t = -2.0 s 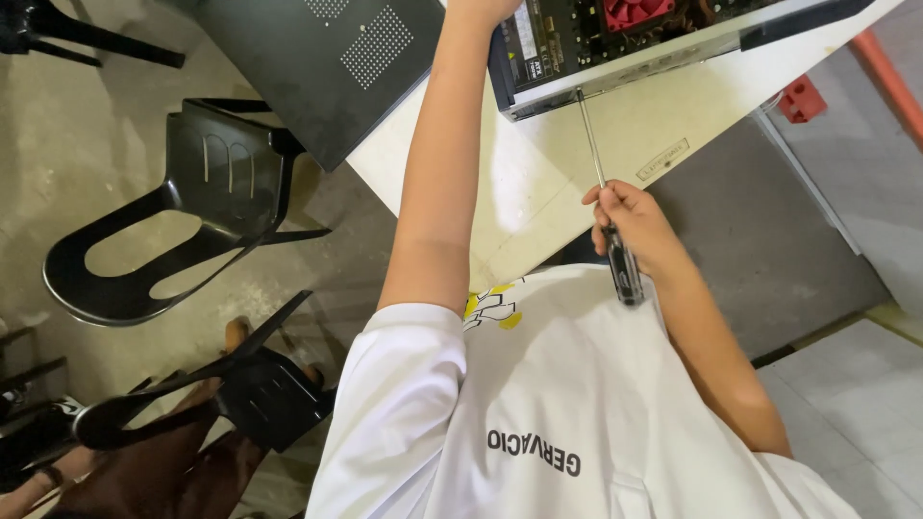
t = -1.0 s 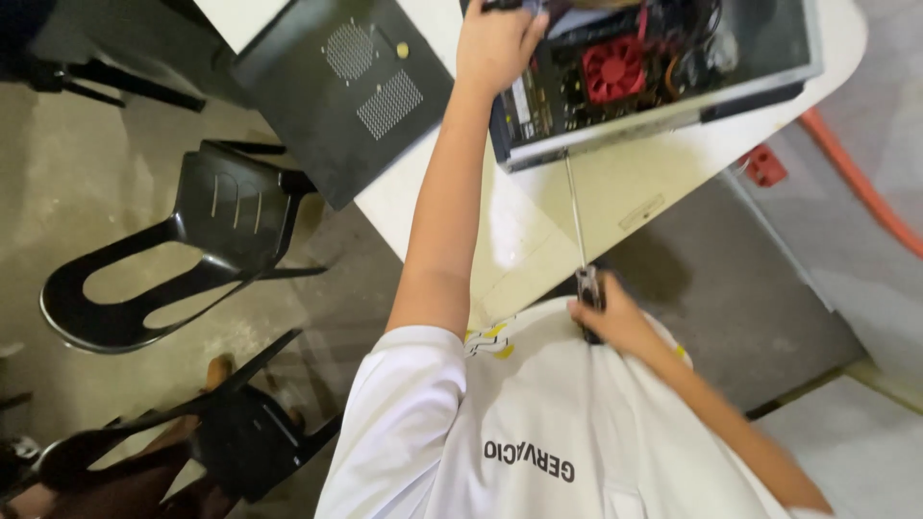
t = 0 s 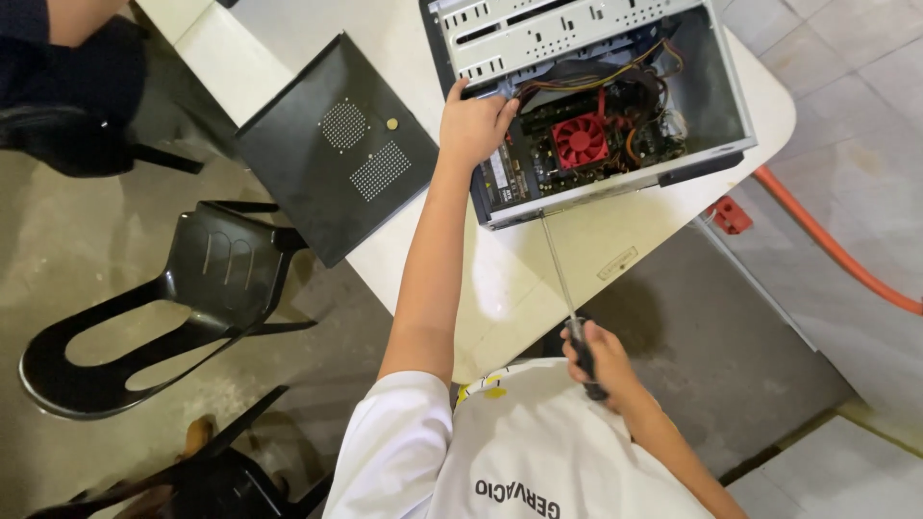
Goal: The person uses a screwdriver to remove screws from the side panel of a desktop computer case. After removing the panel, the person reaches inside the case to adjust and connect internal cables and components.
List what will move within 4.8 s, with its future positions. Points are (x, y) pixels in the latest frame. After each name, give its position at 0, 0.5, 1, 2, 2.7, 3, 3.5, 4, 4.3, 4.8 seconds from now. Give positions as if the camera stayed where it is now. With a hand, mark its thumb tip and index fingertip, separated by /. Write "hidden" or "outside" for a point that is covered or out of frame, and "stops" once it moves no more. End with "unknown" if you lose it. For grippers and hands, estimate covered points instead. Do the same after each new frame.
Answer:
black-handled screwdriver: (568, 306) (565, 284) (573, 305) (577, 304) (527, 283) (502, 275) stops
left hand: (514, 100)/(495, 128) (517, 103)/(502, 120) (517, 102)/(502, 119) (516, 99)/(498, 127) (364, 148)/(359, 133) (365, 163)/(360, 153) (414, 220)/(417, 220) (510, 253)/(513, 251) (493, 255)/(498, 253) (489, 250)/(492, 247)
right hand: (588, 320)/(568, 336) (564, 337)/(595, 320) (582, 314)/(568, 325) (576, 311)/(576, 324) (535, 296)/(536, 285) (503, 286)/(507, 270) (492, 136)/(495, 102) (469, 127)/(488, 119) (473, 130)/(494, 114) (493, 116)/(501, 128)

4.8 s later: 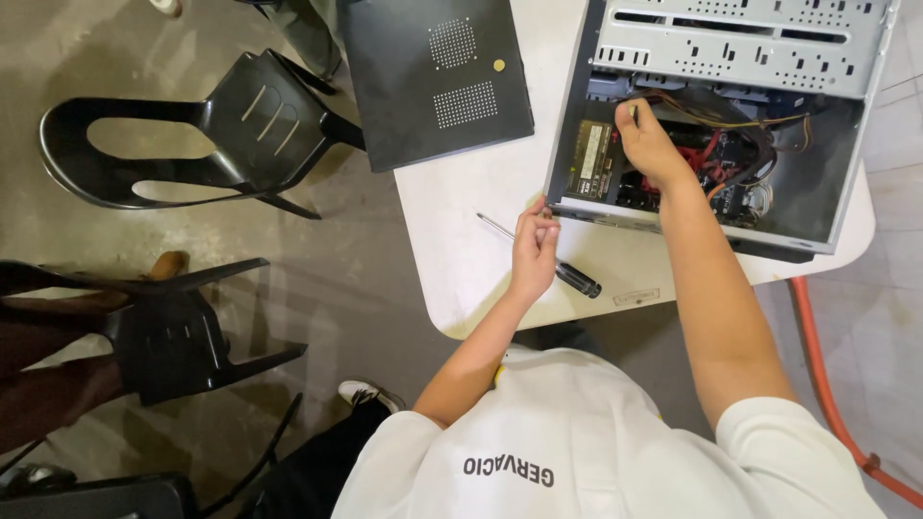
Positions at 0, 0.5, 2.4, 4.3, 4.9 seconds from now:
small metal screw: hidden hidden hidden (559, 199) (566, 250)
left hand: (552, 228)/(555, 227) (534, 206)/(537, 203) unknown
right hand: (623, 104)/(619, 120) (614, 153)/(650, 115) (561, 205)/(564, 204) (573, 202)/(566, 204) (591, 250)/(576, 226)

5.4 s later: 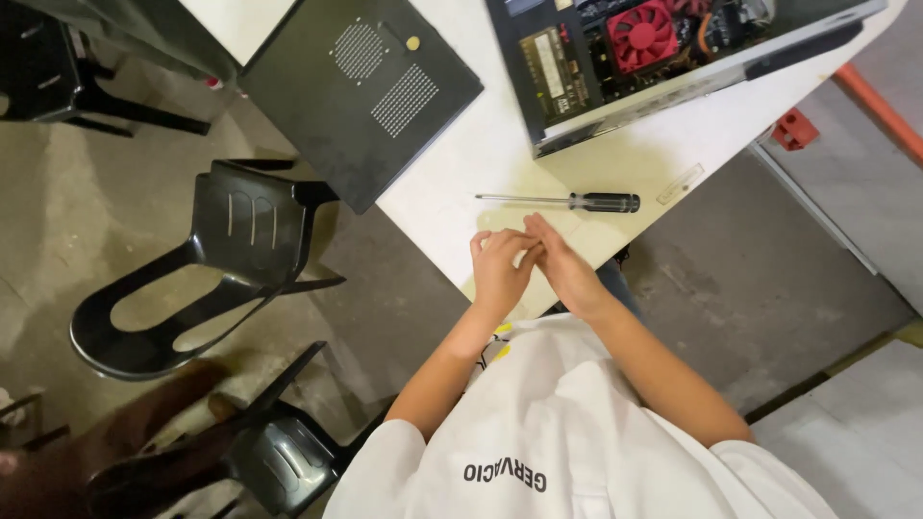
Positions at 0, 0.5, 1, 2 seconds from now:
black-handled screwdriver: (560, 200) (540, 225) (550, 245) (579, 259)
small metal screw: (514, 202) (465, 214) (479, 231) (527, 223)
left hand: (542, 246)/(539, 241) (456, 207)/(458, 205) (473, 232)/(475, 232) (527, 235)/(528, 215)
right hand: (558, 232)/(536, 211) (569, 236)/(561, 215) (584, 262)/(579, 239) (601, 287)/(602, 260)

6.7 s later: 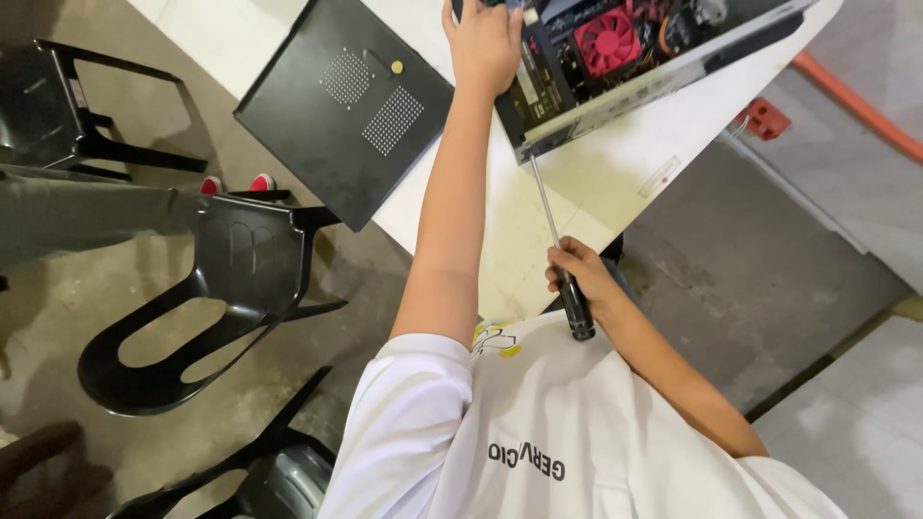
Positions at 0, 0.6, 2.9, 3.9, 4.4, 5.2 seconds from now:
black-handled screwdriver: (557, 245) (565, 238) (574, 225) stops
left hand: (518, 9)/(513, 7) (518, 6)/(507, 36) stops
right hand: (547, 251)/(559, 254) (565, 306)/(581, 260) (582, 271)/(597, 256) (591, 256)/(598, 251) (579, 265)/(610, 250) (583, 251)/(578, 246)

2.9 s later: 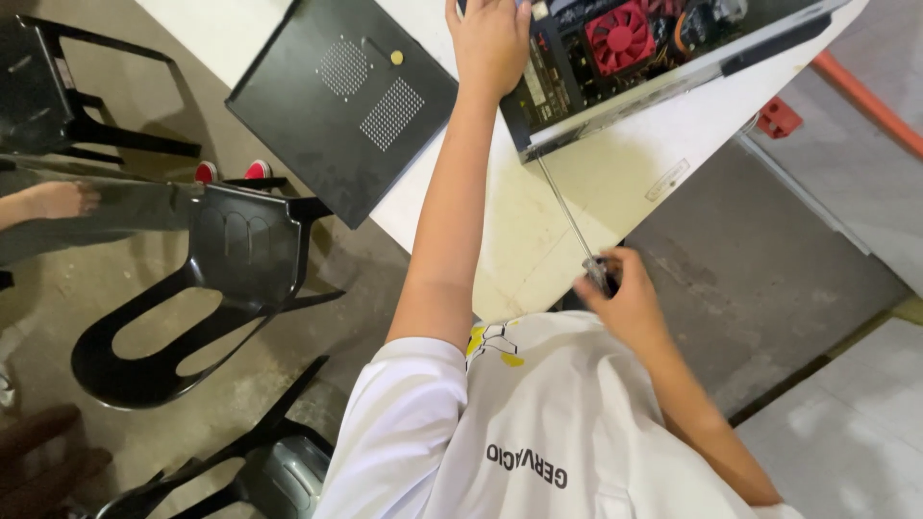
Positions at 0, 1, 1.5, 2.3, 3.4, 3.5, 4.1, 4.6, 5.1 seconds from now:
black-handled screwdriver: (577, 232) (582, 227) (578, 230) (579, 231) (593, 238) (593, 233) (586, 197) stops
coin cell battery: (397, 58) (397, 58) (397, 58) (397, 58) (397, 58) (397, 58) hidden hidden (425, 70)
left hand: (527, 1)/(515, 26) (529, 6)/(515, 29) (528, 5)/(513, 24) (528, 5)/(516, 32) (522, 1)/outside outside (412, 75)/(413, 63) (408, 77)/(413, 73) (428, 78)/(425, 72)
right hand: (584, 280)/(600, 264) (594, 264)/(601, 258) (581, 275)/(614, 259) (586, 260)/(581, 253) (614, 260)/(604, 249) (607, 246)/(593, 234) (612, 188)/(581, 178) (630, 185)/(599, 168) (668, 159)/(645, 120)

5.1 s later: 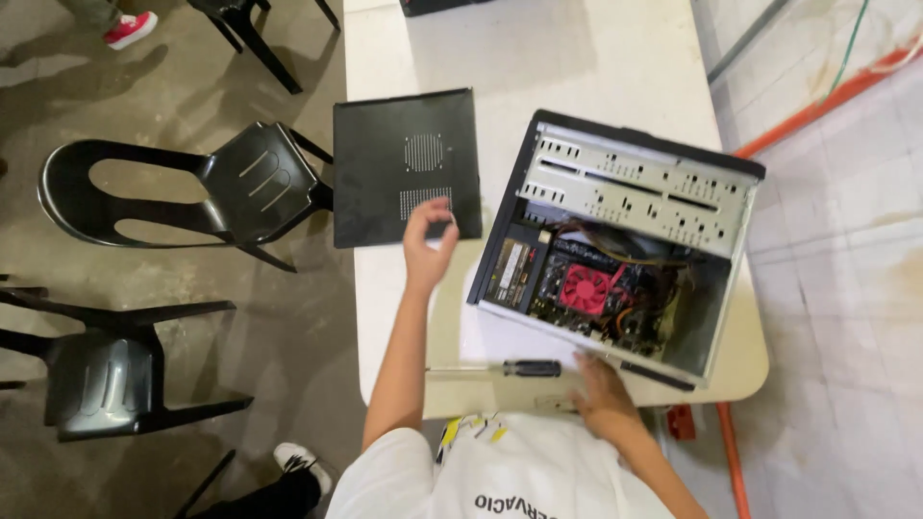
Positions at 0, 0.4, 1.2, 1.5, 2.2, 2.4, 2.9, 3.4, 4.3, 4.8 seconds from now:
coin cell battery: (451, 218) (513, 245) (616, 291) (627, 292) (644, 282) (667, 272) (745, 281) (745, 283) (643, 299) hidden
bundle of power cables: (635, 255) (635, 255) (635, 255) (652, 256) (658, 245) (647, 246) (638, 274) (656, 265) (639, 266) (634, 256)
left hand: (450, 222)/(451, 219) (516, 314)/(509, 298) (611, 298)/(620, 282) (627, 301)/(630, 283) (656, 285)/(651, 269) (635, 286)/(630, 268) (620, 327)/(612, 322) (644, 320)/(634, 316) (630, 308)/(636, 288) (610, 282)/(608, 273)
right hand: (569, 389)/(575, 351) (573, 386)/(582, 354) (710, 366)/(708, 349) (721, 352)/(714, 342) (651, 287)/(650, 280) (679, 275)/(678, 267) (750, 286)/(757, 282) (749, 286)/(756, 282) (654, 303)/(653, 294) (652, 333)/(657, 337)

